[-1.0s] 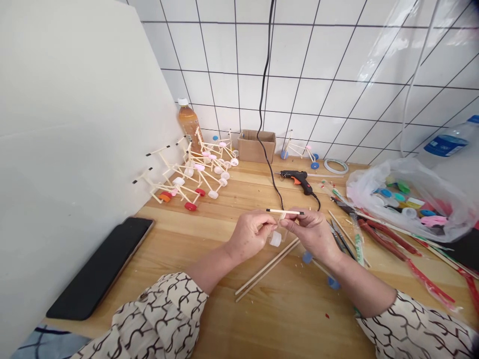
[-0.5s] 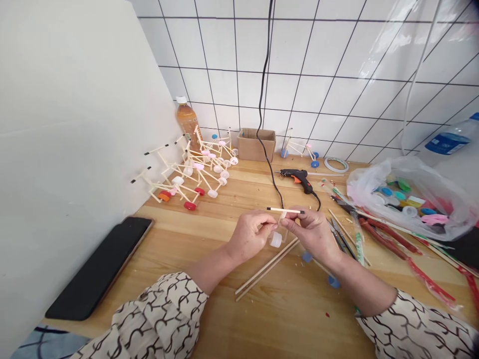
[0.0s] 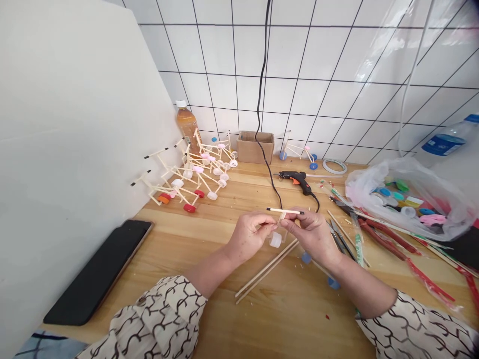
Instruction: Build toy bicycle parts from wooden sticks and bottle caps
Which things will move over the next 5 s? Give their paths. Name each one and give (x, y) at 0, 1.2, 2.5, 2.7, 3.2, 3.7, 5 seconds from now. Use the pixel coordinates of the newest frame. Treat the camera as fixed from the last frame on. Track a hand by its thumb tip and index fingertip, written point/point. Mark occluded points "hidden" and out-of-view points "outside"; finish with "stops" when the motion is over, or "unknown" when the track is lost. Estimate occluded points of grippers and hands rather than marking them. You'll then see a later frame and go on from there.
left hand: (275, 225)/(279, 231) (273, 220)/(274, 225) (273, 220)/(275, 225) (274, 220)/(276, 223) (274, 220)/(274, 227) (275, 219)/(277, 221) (278, 229)/(278, 233)

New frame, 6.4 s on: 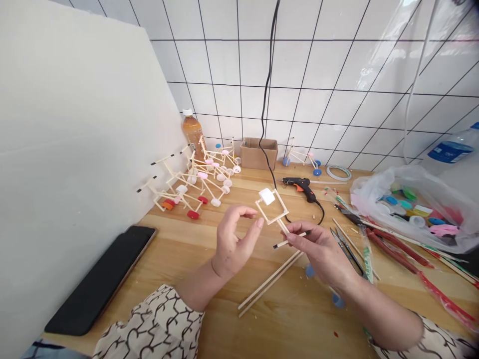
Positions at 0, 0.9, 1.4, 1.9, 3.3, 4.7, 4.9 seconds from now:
wooden handlebar fork with white cap wheel: (278, 217) (277, 231) (278, 233) (278, 234) (278, 232) (269, 221) (265, 219)
left hand: (259, 220)/(258, 215) (278, 231)/(276, 234) (279, 233)/(279, 235) (280, 234)/(279, 235) (281, 233)/(279, 236) (271, 223)/(269, 226) (267, 220)/(264, 224)
right hand: (287, 236)/(283, 234) (280, 239)/(278, 245) (282, 240)/(282, 248) (281, 240)/(282, 248) (281, 238)/(280, 247) (297, 219)/(292, 220) (311, 195)/(312, 200)

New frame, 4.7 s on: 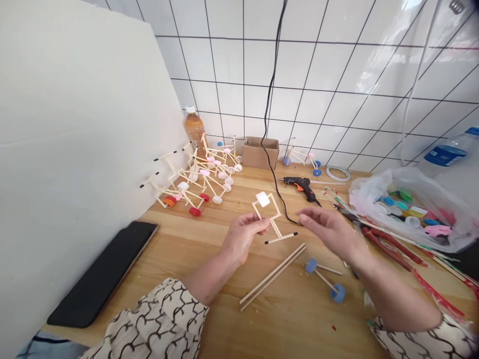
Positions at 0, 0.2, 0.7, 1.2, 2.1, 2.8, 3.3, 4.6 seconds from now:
wooden handlebar fork with white cap wheel: (271, 218) (267, 216) stops
black hot glue gun: (302, 184) (302, 184) (301, 183) (317, 168) (310, 206) (303, 215) stops
left hand: (273, 220)/(271, 223) (269, 217)/(266, 221) (266, 216)/(264, 223) stops
right hand: (299, 217)/(293, 218) (311, 194)/(312, 199) (304, 191)/(307, 189) (323, 182)/(322, 186) (317, 225)/(309, 215) (311, 231)/(309, 233) (311, 231)/(309, 234) (311, 230)/(306, 227)

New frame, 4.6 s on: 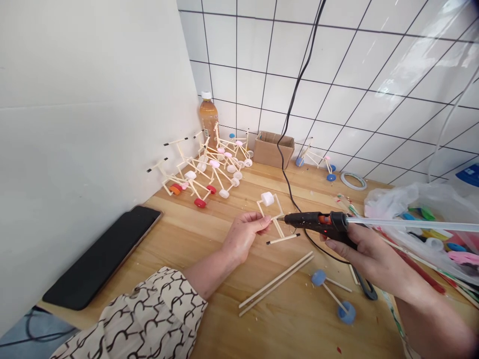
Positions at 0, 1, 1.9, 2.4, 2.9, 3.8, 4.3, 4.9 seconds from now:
wooden handlebar fork with white cap wheel: (275, 218) (273, 217) (268, 212) (271, 214) (272, 215) (286, 231) (289, 221) (280, 229)
black hot glue gun: (326, 223) (329, 219) (322, 183) (315, 183) (314, 185) stops
left hand: (276, 217)/(272, 223) (273, 215)/(270, 220) (267, 210)/(266, 216) (269, 212)/(268, 218) (270, 213)/(269, 220) (283, 224)/(282, 238) (280, 222)/(275, 225) (275, 230)/(272, 233)
right hand: (327, 241)/(320, 237) (327, 235)/(317, 229) (320, 188)/(321, 192) (312, 187)/(315, 186) (309, 185)/(312, 182) (299, 233)/(290, 230) (295, 227)/(293, 230) (286, 236)/(282, 234)

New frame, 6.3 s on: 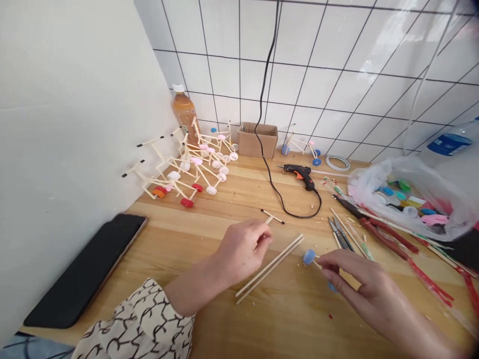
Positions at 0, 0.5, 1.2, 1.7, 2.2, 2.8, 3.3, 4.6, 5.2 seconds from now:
pair of long wooden sticks: (270, 268) (270, 268) (270, 268) (270, 268) (270, 268) (270, 268) (277, 264) (304, 307) (303, 303)
left hand: (268, 238)/(270, 244) (273, 279)/(268, 291) (289, 308)/(302, 304) (266, 231)/(257, 219) (259, 243)/(255, 229) (276, 264)/(268, 262) (262, 271)/(267, 274) (300, 307)/(297, 309) (309, 299)/(294, 305)
right hand: (325, 271)/(316, 267) (326, 255)/(319, 257) (302, 304)/(287, 288) (331, 264)/(331, 282) (338, 252)/(326, 249) (348, 253)/(336, 251) (328, 262)/(322, 259) (339, 250)/(320, 252) (332, 255)/(317, 256)

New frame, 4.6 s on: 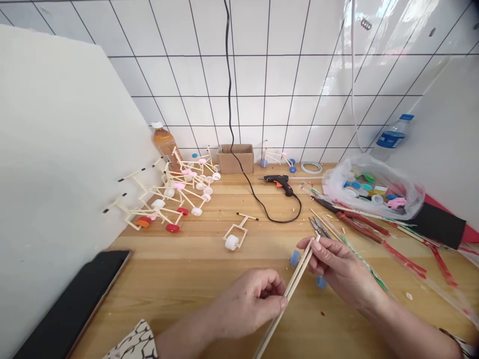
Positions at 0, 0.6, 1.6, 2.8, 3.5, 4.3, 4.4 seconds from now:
pair of long wooden sticks: (285, 301) (284, 296) (288, 261) (267, 313) (274, 316) (266, 312) (267, 316)
left hand: (285, 305)/(284, 307) (291, 295)/(280, 304) (274, 260)/(276, 251) (291, 286)/(285, 308) (297, 297)/(294, 321) (291, 283)/(293, 298) (291, 283)/(294, 297)
right hand: (311, 242)/(298, 248) (306, 247)/(296, 252) (328, 232)/(321, 233) (294, 273)/(284, 275) (296, 267)/(282, 270) (297, 258)/(291, 265) (298, 257)/(292, 266)

